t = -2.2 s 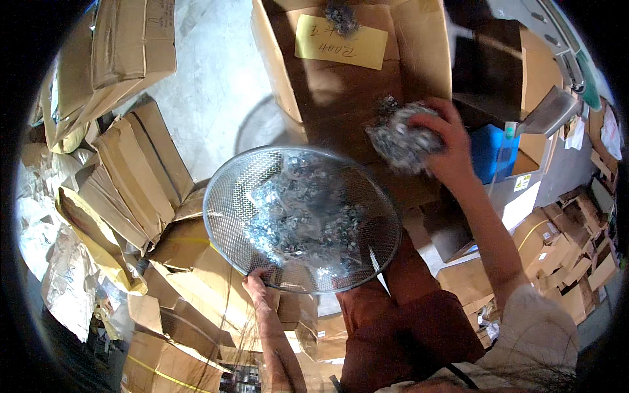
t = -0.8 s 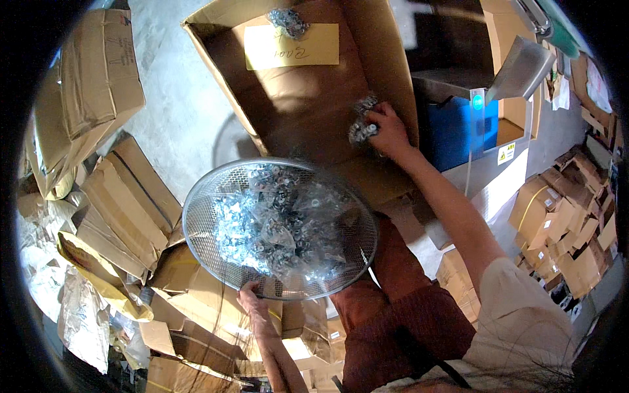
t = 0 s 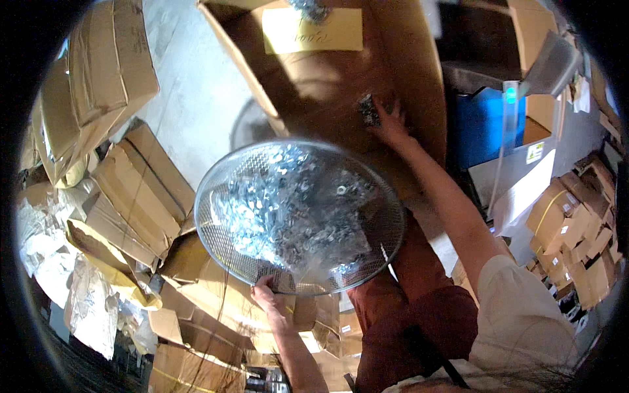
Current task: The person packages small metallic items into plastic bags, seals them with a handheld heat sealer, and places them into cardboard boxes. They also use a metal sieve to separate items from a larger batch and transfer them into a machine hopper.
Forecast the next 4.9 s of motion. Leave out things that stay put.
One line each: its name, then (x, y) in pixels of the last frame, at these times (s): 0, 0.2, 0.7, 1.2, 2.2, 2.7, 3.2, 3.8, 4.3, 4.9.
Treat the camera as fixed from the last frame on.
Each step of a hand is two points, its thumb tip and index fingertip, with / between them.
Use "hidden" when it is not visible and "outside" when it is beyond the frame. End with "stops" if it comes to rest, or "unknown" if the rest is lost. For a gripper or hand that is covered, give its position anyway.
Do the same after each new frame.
round metal mesh sieve: (300, 217) (298, 218) (301, 213) (307, 252) (464, 365) (439, 368) (444, 371) (420, 377) (398, 360) (433, 358)
small bunch of bagged metal parts: (369, 110) (361, 131) (412, 194) hidden hidden hidden hidden hidden hidden hidden
heap of bagged metal parts: (293, 212) (291, 215) (296, 200) (289, 189) (420, 296) (417, 316) (421, 323) stops
left hand: (267, 275)/(267, 273) (268, 277)/(269, 275) (268, 272)/(270, 268) (243, 269)/(239, 260) (462, 325)/(462, 322) (457, 340)/(458, 338) (464, 344)/(464, 343) (432, 343)/(432, 340) (402, 331)/(401, 328) (460, 348)/(456, 344)
right hand: (371, 134)/(375, 97) (373, 139)/(368, 114) (422, 208)/(431, 189) (393, 181)/(398, 160) (418, 341)/(416, 340) (392, 346)/(389, 345) (398, 351)/(394, 349) (364, 377)/(358, 373) (431, 374)/(434, 376) (445, 347)/(435, 346)

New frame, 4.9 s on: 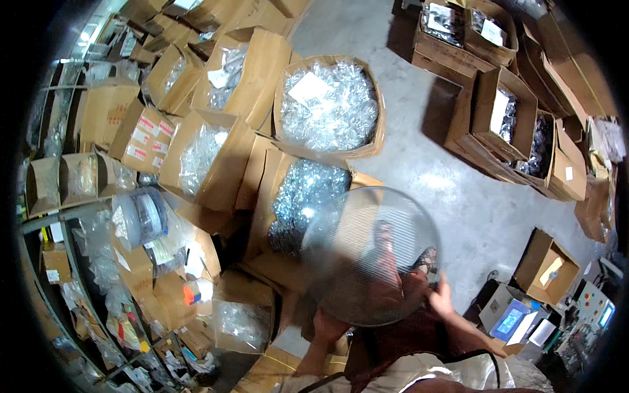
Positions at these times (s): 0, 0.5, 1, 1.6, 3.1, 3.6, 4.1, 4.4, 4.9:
round metal mesh sieve: (371, 255) (305, 207) hidden hidden hidden (317, 229) (317, 229) (317, 229) hidden
small packet of metal parts: hidden hidden (538, 245) (538, 245) (546, 285) (466, 262) hidden hidden hidden
left hand: (353, 306)/(346, 292) (355, 266)/(349, 257) (493, 201)/(485, 198) (567, 186)/(562, 185) (574, 205)/(571, 202) (547, 275)/(546, 271) (523, 329)/(521, 327) (561, 281)/(559, 279) (579, 227)/(576, 227)
right hand: (425, 287)/(432, 271) (407, 252)/(403, 246) (490, 309)/(486, 309) (533, 273)/(529, 274) (536, 294)/(540, 290) (455, 264)/(457, 265) (425, 287)/(426, 289) (525, 252)/(522, 249) (550, 264)/(547, 269)

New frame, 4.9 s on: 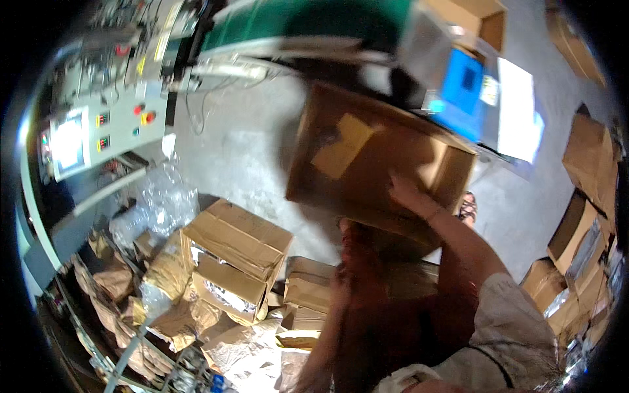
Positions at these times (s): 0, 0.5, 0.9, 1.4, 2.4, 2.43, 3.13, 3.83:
clear plastic bag of metal nuts: (325, 138) (329, 140) (348, 139) (371, 119) (414, 165) (415, 167) (298, 322) (129, 309)
yellow handwritten paper label: (342, 145) (342, 145) (342, 145) (342, 135) (331, 143) (330, 141) (244, 206) hidden
left hand: (348, 270)/(343, 260) (329, 272)/(325, 264) (329, 268)/(325, 260) (339, 151)/(331, 141) (365, 112)/(361, 110) (366, 113)/(362, 111) (329, 291)/(338, 280) (154, 280)/(155, 279)
right hand: (387, 177)/(385, 164) (336, 144)/(334, 131) (347, 141)/(353, 134) (370, 121)/(375, 115) (404, 160)/(409, 156) (406, 161)/(410, 158) (306, 325)/(305, 293) (154, 325)/(147, 319)

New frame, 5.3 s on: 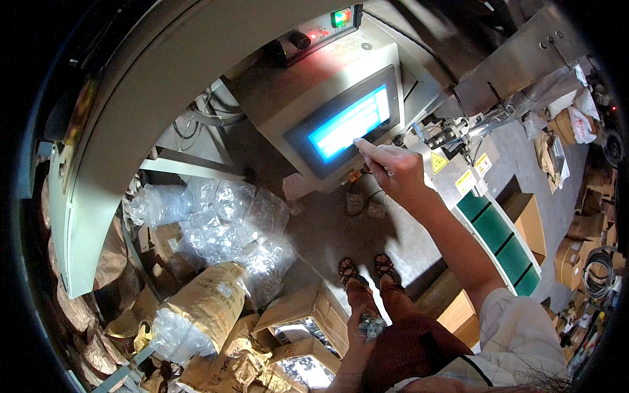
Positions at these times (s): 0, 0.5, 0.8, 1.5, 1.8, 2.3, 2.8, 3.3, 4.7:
clear plastic bag of metal nuts: (371, 325) (368, 327) (368, 325) (364, 324) (362, 326) (339, 363) hidden hidden hidden
left hand: (372, 319)/(369, 311) (357, 310)/(364, 313) (355, 308)/(363, 310) (352, 307)/(358, 309) (350, 310)/(356, 312) (355, 356)/(347, 335) unknown
right hand: (374, 157)/(359, 140) (365, 161)/(351, 141) (366, 161)/(351, 142) (376, 156)/(367, 139) (376, 152)/(366, 136) (347, 386)/(315, 361) unknown

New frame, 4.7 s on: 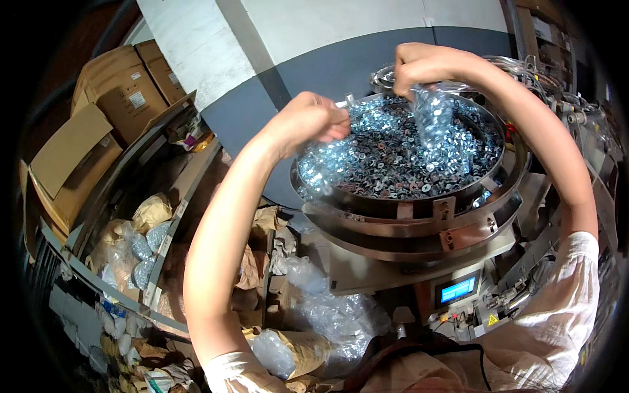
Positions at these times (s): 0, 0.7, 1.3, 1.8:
clear plastic bag of metal nuts: (433, 120) (374, 84) (377, 86) (333, 81)
left hand: (348, 110)/(347, 124) (360, 79)/(367, 91) (330, 114)/(332, 110) (333, 115)/(331, 110)
right hand: (409, 94)/(418, 95) (382, 57)/(395, 74) (388, 61)/(392, 63) (364, 43)/(366, 48)

